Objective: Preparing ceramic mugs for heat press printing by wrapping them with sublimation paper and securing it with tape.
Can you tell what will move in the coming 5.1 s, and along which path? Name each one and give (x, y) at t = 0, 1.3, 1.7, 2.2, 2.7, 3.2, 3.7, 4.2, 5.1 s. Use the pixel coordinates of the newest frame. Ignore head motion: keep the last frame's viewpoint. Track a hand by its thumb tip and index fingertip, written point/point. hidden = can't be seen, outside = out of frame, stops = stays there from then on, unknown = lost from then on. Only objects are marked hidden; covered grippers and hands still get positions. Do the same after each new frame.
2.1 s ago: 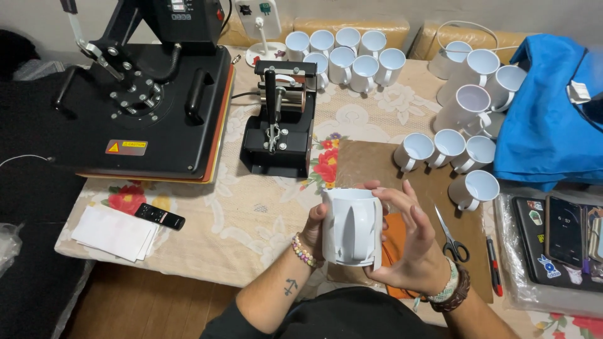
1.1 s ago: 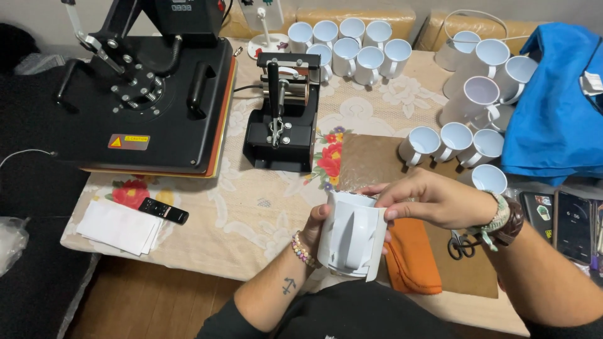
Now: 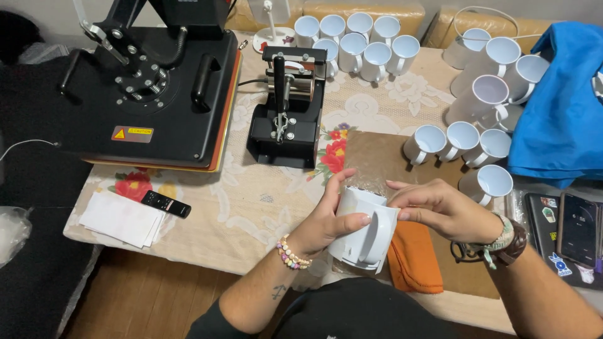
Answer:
white mug wrapped in sublimation paper: (364, 230) (368, 234) (370, 239) (370, 240) (369, 224) (370, 229) (358, 239) (380, 219) (574, 320)
left hand: (364, 218)/(355, 171) (344, 242)/(376, 181) (350, 260)/(374, 184) (350, 254)/(377, 191) (353, 232)/(377, 190) (359, 248)/(366, 182) (352, 257)/(353, 196) (391, 243)/(354, 184) outside/(588, 273)
right hand: (399, 217)/(382, 217) (387, 235)/(380, 217) (387, 238)/(389, 230) (381, 245)/(395, 238) (386, 260)/(387, 194) (372, 262)/(388, 196) (361, 265)/(378, 209) (428, 232)/(411, 231) outside/(570, 287)

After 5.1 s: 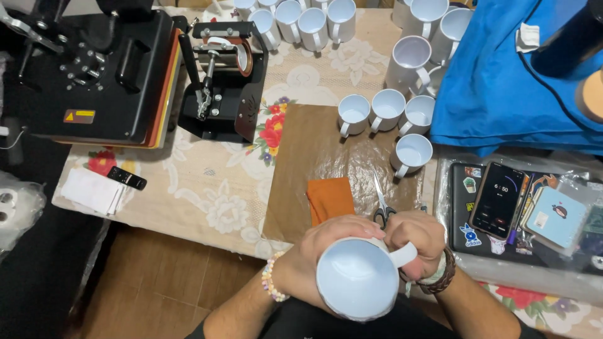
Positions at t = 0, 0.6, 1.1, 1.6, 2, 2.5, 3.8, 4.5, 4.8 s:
white mug wrapped in sublimation paper: (358, 278) (276, 185) (241, 175) (222, 193) (223, 200) (229, 208) (232, 206) (231, 200) (216, 199)
left hand: (355, 320)/(369, 235) (290, 191)/(285, 163) (265, 200)/(252, 136) (225, 199)/(267, 169) (216, 185)/(265, 159) (218, 193)/(271, 174) (226, 201)/(274, 183) (224, 190)/(270, 176) (213, 198)/(258, 158)
right hand: (407, 270)/(397, 251) (311, 201)/(312, 203) (270, 190)/(273, 197) (266, 218)/(279, 197) (259, 225)/(253, 221) (244, 260)/(258, 204) (252, 233)/(233, 236) (257, 235)/(265, 228) (277, 224)/(288, 213)

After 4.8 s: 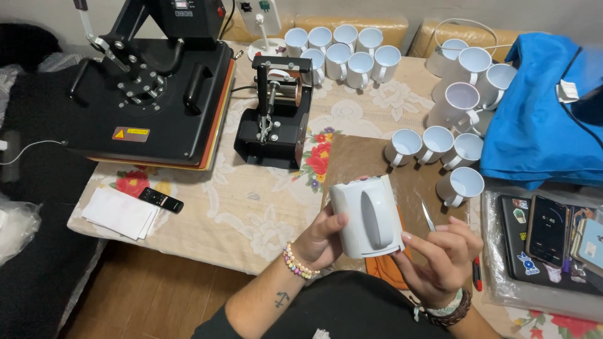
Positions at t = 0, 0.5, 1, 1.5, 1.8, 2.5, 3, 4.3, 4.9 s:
white mug wrapped in sublimation paper: (367, 218) (339, 202) (329, 212) stops
orange cloth: (388, 265) (388, 265) (388, 235) hidden hidden hidden (418, 219) (343, 176) (330, 175)
left hand: (347, 217)/(366, 181) (351, 226)/(326, 183) (338, 238)/(317, 193) (379, 216)/(383, 207) (363, 198)/(360, 217) (333, 200)/(322, 209) (386, 208)/(373, 167) (313, 237)/(332, 233) (294, 232)/(316, 226)
right hand: (393, 246)/(409, 235) (378, 243)/(390, 215) (387, 238)/(410, 212) (410, 234)/(406, 193) (405, 214)/(385, 202) (426, 202)/(410, 195) (403, 200)/(375, 195) (402, 166)/(409, 168) (424, 161)/(424, 162)

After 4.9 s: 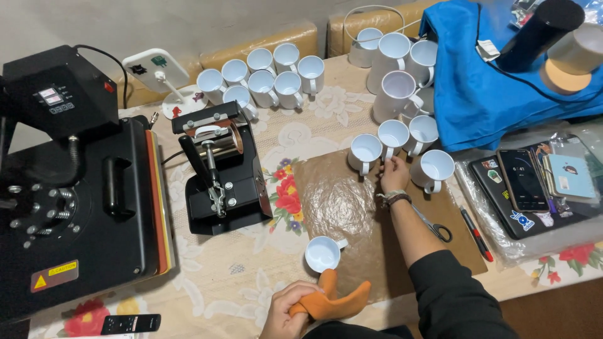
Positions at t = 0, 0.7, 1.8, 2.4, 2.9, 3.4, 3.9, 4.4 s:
orange cloth: (331, 299) (330, 295) (340, 300) (345, 299) (354, 300) (353, 301) (347, 298) (347, 294)
left hand: (301, 311)/(322, 294) (300, 309)/(320, 291) (310, 309)/(331, 296) (314, 311)/(335, 294) (325, 312)/(343, 295) (324, 310)/(343, 296) (319, 310)/(337, 293) (320, 308)/(337, 291)
right hand: (389, 158)/(388, 157) (419, 142)/(418, 142) (440, 179)/(444, 180) (438, 183)/(447, 177) (448, 180)/(460, 167) (411, 160)/(421, 147) (409, 154)/(416, 142) (386, 165)/(401, 152)

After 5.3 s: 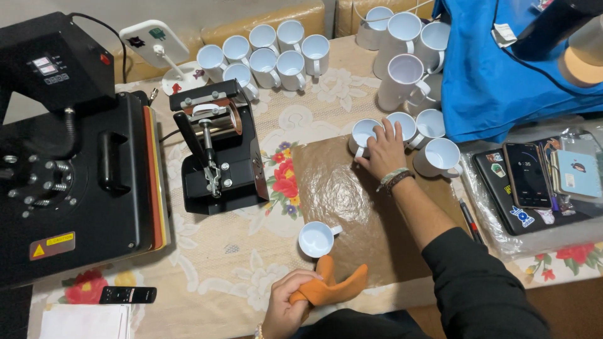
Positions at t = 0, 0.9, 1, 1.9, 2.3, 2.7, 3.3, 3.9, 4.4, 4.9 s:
orange cloth: (330, 284) (342, 282) (354, 275) (441, 221) (426, 243) (371, 255) (341, 269) (427, 201) (450, 210) (420, 229)
left hand: (302, 299)/(320, 282) (318, 293)/(333, 279) (328, 288)/(341, 265) (414, 249)/(404, 248) (422, 237)/(419, 240) (363, 270)/(360, 247) (292, 270)/(274, 238) (324, 280)/(325, 275) (336, 261)/(310, 238) (305, 255)/(296, 235)
right hand: (355, 161)/(373, 144) (390, 206)/(392, 212) (395, 217)/(387, 205) (458, 198)/(471, 193) (437, 199)/(441, 189) (370, 233)/(359, 222) (342, 253)/(340, 234) (404, 209)/(401, 195) (423, 213)/(422, 202) (396, 220)/(398, 211)

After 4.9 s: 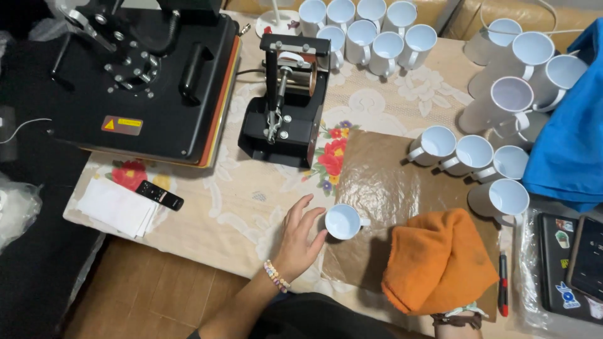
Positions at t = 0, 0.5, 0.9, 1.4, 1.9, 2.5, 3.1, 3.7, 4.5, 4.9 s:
orange cloth: (439, 262) (399, 253) (372, 252) (405, 260) (383, 269) (351, 284) (383, 290) (379, 284) (332, 138) (332, 59)
black mug press lever: (271, 72) (271, 72) (271, 72) (271, 72) (271, 72) (271, 72) (271, 72) (271, 72) (281, 84) (247, 142)
left hand: (324, 231)/(324, 210) (286, 227)/(304, 222) (296, 245)/(316, 249) (365, 284)/(382, 265) (359, 298)/(371, 281) (317, 309)/(323, 299) (369, 314)/(368, 306) (357, 280)/(360, 261) (295, 78)/(293, 69) (273, 141)/(266, 150)
right hand: (419, 243)/(424, 235) (391, 240)/(396, 236) (388, 238)/(393, 235) (406, 240)/(411, 237) (372, 247)/(377, 245) (363, 262)/(366, 253) (378, 261)/(376, 258) (365, 288)/(371, 278) (309, 109)/(317, 125) (312, 43)/(313, 48)

